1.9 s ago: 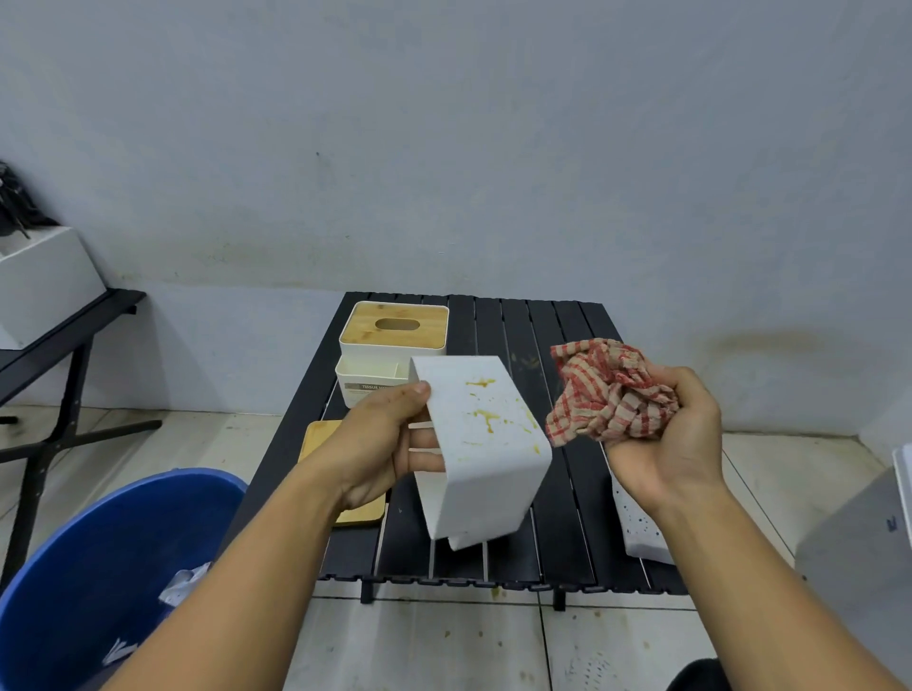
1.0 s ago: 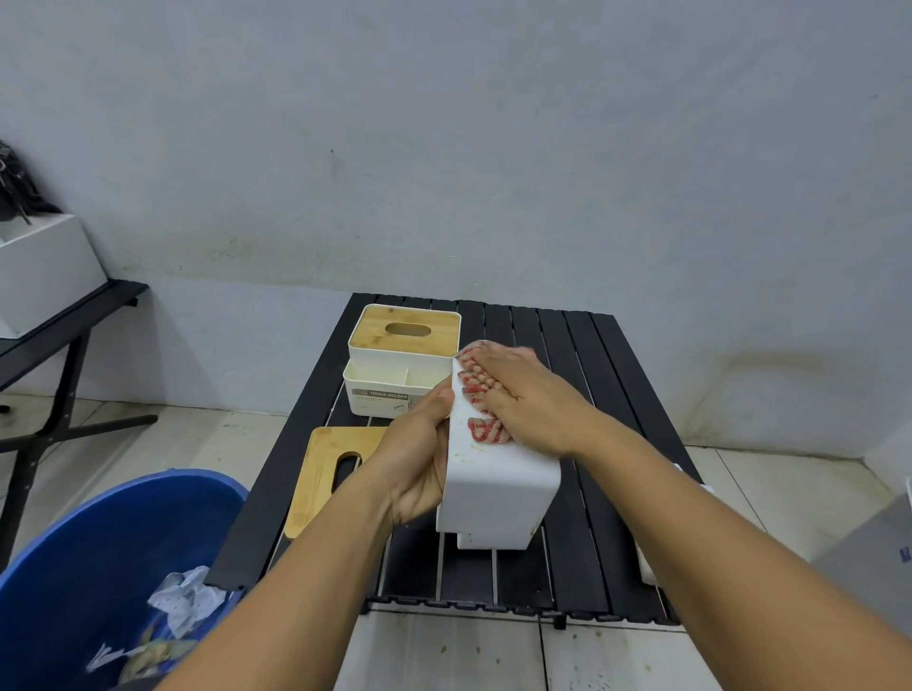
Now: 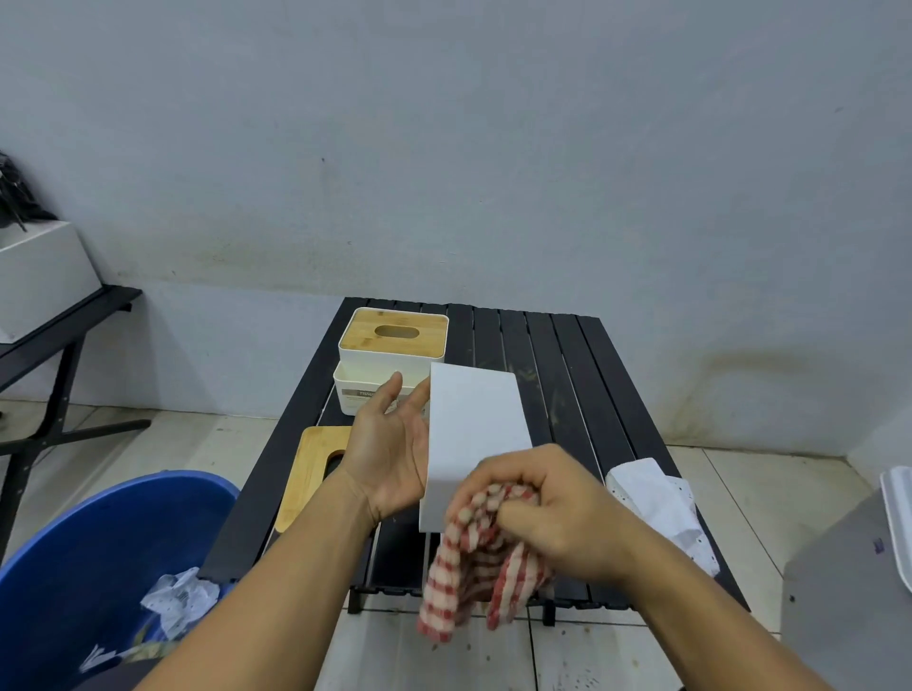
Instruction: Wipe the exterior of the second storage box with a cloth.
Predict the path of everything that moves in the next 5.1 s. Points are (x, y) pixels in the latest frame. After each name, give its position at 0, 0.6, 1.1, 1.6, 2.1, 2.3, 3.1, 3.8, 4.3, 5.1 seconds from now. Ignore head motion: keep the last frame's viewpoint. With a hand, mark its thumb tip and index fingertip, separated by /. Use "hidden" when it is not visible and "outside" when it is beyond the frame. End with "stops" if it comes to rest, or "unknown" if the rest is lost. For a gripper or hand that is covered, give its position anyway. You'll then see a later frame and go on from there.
white plastic storage box: (476, 442) (473, 468) (480, 451) (478, 455) (483, 441) (483, 468) (459, 438) (469, 413) (464, 450) (449, 466)
red and white checkered cloth: (480, 556) (436, 421) (524, 377) (611, 420) (583, 392) (488, 391) (514, 400) (575, 412) (541, 412) (461, 384)
left hand: (401, 376)/(451, 378) (410, 377)/(469, 386) (422, 384)/(472, 388) (429, 505)/(451, 509) (441, 388)/(468, 385) (448, 397)/(476, 392) (411, 411)/(418, 389) (394, 414)/(402, 396) (396, 419)/(407, 404) (432, 378)/(435, 357)
right hand: (507, 511)/(453, 521) (423, 392)/(421, 352) (544, 351)/(533, 371) (631, 388)/(593, 391) (571, 357)/(564, 342) (470, 392)/(473, 359) (533, 418)/(534, 380) (609, 420)/(577, 412) (572, 389)/(540, 379) (461, 395)/(451, 366)

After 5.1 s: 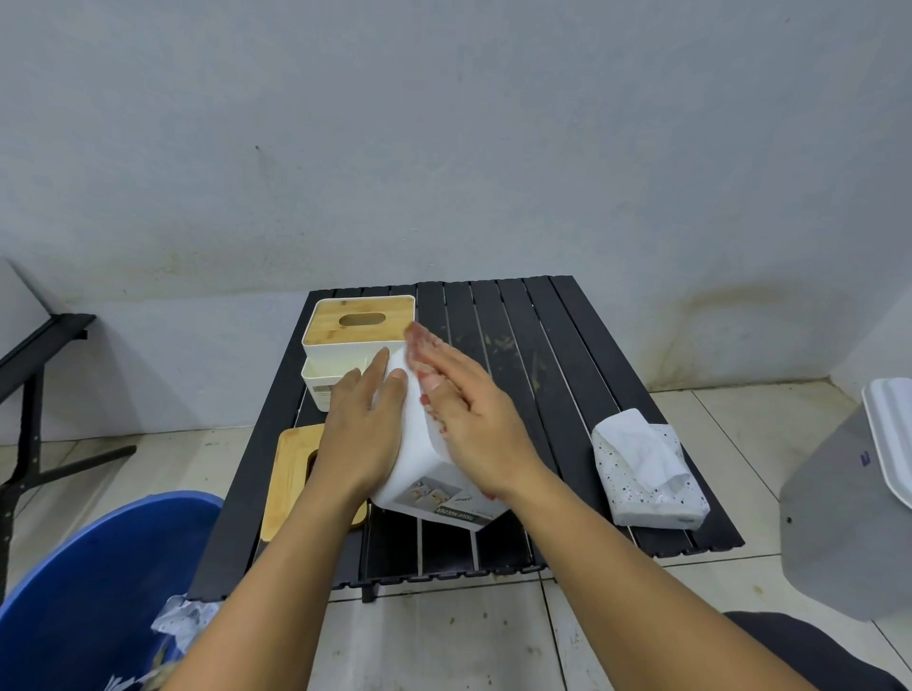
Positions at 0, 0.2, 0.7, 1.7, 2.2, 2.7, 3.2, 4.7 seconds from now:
white plastic storage box: (425, 449) (420, 452) (429, 460) (450, 443) (438, 446) (428, 445) (449, 439) (465, 428)
red and white checkered cloth: (423, 363) (421, 365) (396, 361) (495, 396) (454, 367) (435, 388) (529, 460) (578, 473)
left hand: (391, 363)/(396, 339) (387, 365)/(390, 343) (391, 368)/(401, 345) (403, 375)/(391, 347) (395, 375)/(388, 353) (395, 379)/(394, 366) (423, 385)/(374, 361) (494, 508)/(550, 409)
right hand: (424, 375)/(412, 347) (435, 387)/(425, 355) (407, 386)/(392, 351) (499, 381)/(481, 383) (473, 388)/(458, 358) (458, 424)/(448, 383) (565, 449)/(534, 439) (507, 366)/(534, 424)

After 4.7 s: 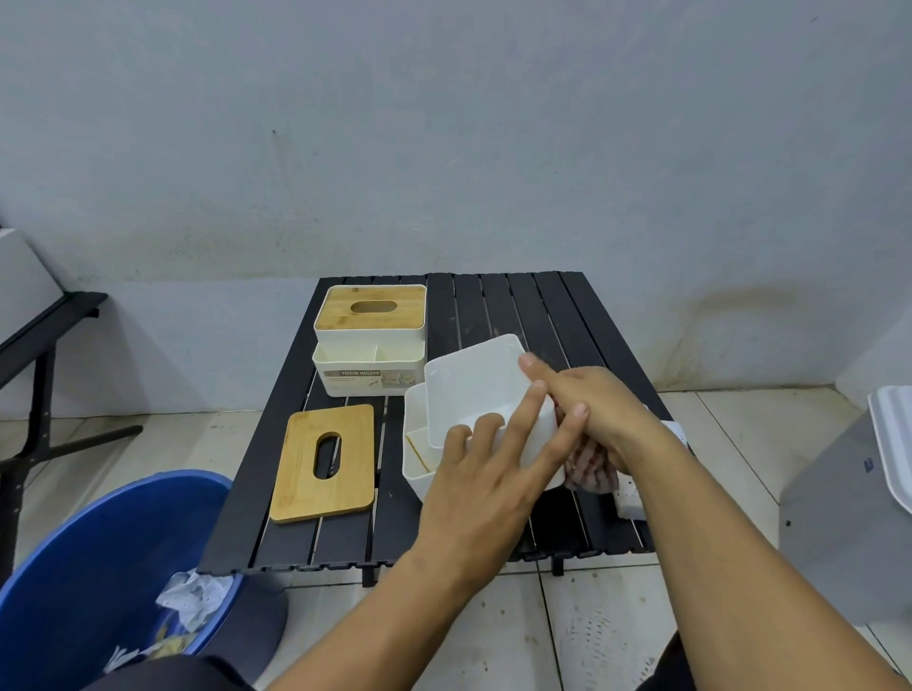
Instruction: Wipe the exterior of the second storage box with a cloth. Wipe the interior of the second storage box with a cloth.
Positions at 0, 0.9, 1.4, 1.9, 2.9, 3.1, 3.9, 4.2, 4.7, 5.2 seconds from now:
white plastic storage box: (476, 416) (453, 451) (483, 470) (488, 467) (487, 469) (486, 467) (489, 469) (488, 468) (474, 458) (480, 467)
red and white checkered cloth: (587, 464) (528, 381) (453, 424) (438, 455) (456, 449) (464, 444) (446, 424) (482, 410) (456, 432) (468, 445)
left hand: (501, 496)/(562, 399) (394, 384)/(401, 381) (423, 418)/(406, 372) (423, 434)/(422, 375) (425, 433)/(422, 377) (423, 434)/(421, 377) (426, 432)/(431, 380) (422, 434)/(426, 380) (413, 428)/(409, 376) (418, 435)/(418, 379)
right hand: (521, 357)/(544, 415) (523, 346)/(526, 321) (488, 428)/(472, 406) (451, 449)/(445, 441) (483, 442)/(479, 434) (483, 442)/(483, 432) (429, 450)/(433, 458) (437, 429)/(471, 435) (467, 407)/(480, 410) (489, 431)/(486, 424)

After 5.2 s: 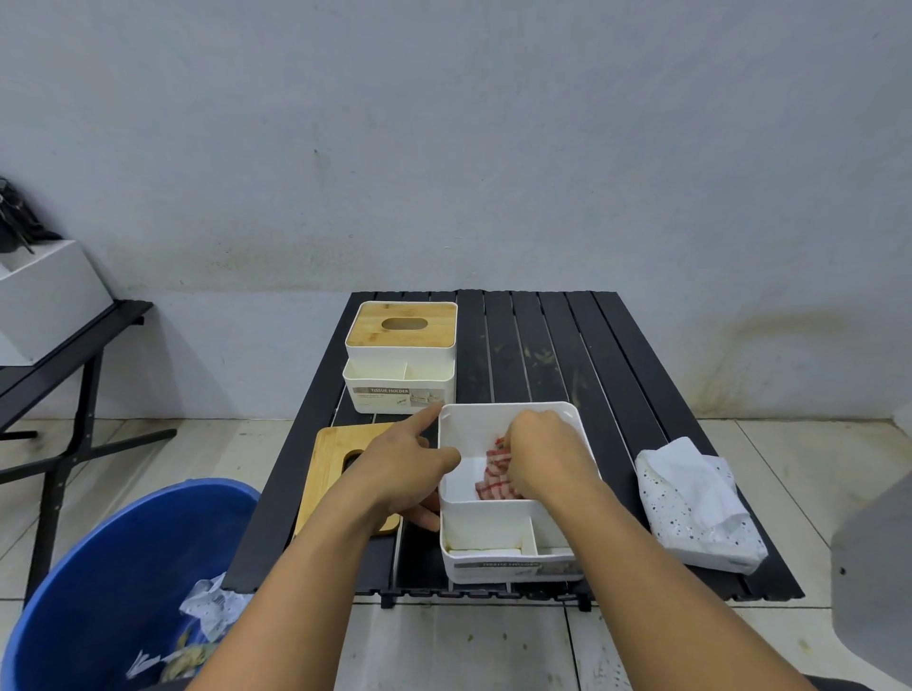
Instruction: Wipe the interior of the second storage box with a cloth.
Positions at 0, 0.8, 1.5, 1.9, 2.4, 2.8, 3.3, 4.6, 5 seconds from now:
white plastic storage box: (510, 496) (510, 501) (521, 487) (522, 480) (513, 487) (521, 483) (517, 482) (507, 488) (515, 486)
red and white checkered cloth: (497, 470) (464, 483) (473, 491) (475, 418) (467, 483) (474, 429) (472, 431) (465, 487) (510, 485)
left hand: (447, 460)/(448, 400) (452, 450)/(459, 389) (450, 446)/(470, 452) (448, 460)/(454, 475) (465, 444)/(452, 381) (461, 438)/(456, 383) (457, 441)/(442, 380) (459, 432)/(458, 390) (450, 440)/(459, 386)
right hand: (520, 457)/(516, 449) (459, 476)/(457, 477) (489, 501)/(479, 480) (481, 442)/(476, 395) (484, 490)/(474, 465) (489, 441)/(486, 433) (498, 431)/(496, 431) (471, 493)/(456, 490) (530, 489)/(531, 474)

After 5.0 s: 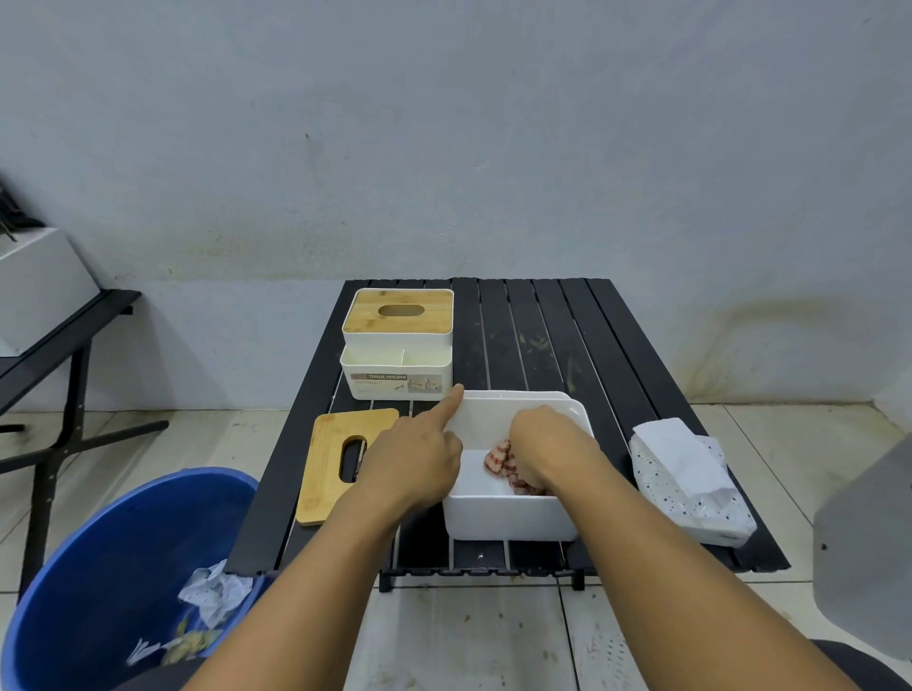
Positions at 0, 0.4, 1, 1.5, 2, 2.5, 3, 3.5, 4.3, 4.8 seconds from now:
white plastic storage box: (513, 467) (506, 458) (505, 454) (516, 454) (522, 458) (511, 451) (516, 454) (556, 486) (477, 434) (476, 428)
red and white checkered cloth: (507, 467) (490, 407) (491, 408) (479, 455) (490, 464) (526, 407) (539, 398) (529, 376) (530, 371) (503, 458)
left hand: (449, 423)/(456, 370) (439, 422)/(440, 371) (448, 431)/(440, 379) (453, 434)/(442, 376) (458, 433)/(451, 377) (476, 438)/(441, 378) (535, 516)/(475, 439) (509, 465)/(534, 438) (450, 423)/(465, 412) (440, 423)/(467, 419)
right hand: (526, 470)/(528, 457) (513, 398)/(517, 389) (523, 406)/(513, 388) (473, 467)/(480, 461) (488, 476)/(500, 469) (523, 378)/(537, 387) (534, 368)/(545, 381) (537, 337)/(530, 349) (540, 409)/(541, 369) (514, 514)/(512, 476)

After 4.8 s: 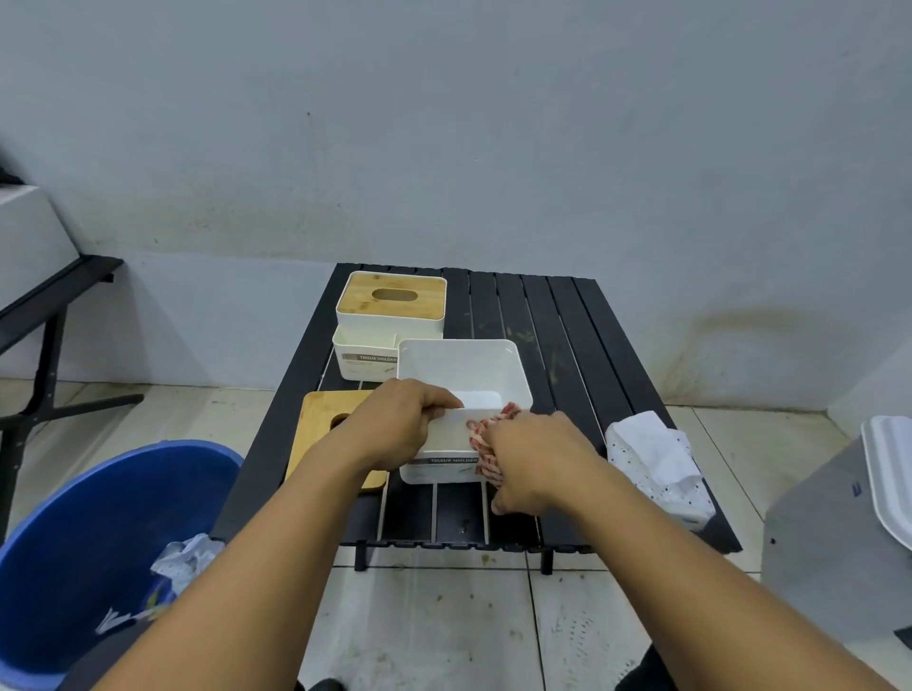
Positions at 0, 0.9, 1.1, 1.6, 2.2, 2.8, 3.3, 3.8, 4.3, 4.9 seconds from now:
red and white checkered cloth: (489, 439) (502, 428) (552, 424) (440, 486) (477, 435) (419, 433) (414, 428) (422, 413) (466, 385) (409, 422)
left hand: (430, 404)/(455, 402) (430, 401)/(460, 395) (438, 397)/(461, 392) (449, 394)/(468, 390) (421, 352)/(422, 320) (406, 381)/(405, 343) (407, 386)/(409, 349) (408, 377)/(409, 345) (406, 383)/(413, 345) (402, 381)/(408, 343)
right hand: (496, 491)/(496, 457) (513, 433)/(500, 419) (565, 461)/(562, 438) (429, 530)/(402, 499) (498, 419)/(474, 406) (392, 472)/(424, 446) (392, 473)/(424, 447) (442, 416)/(424, 428) (478, 419)/(456, 416) (388, 469)/(416, 445)

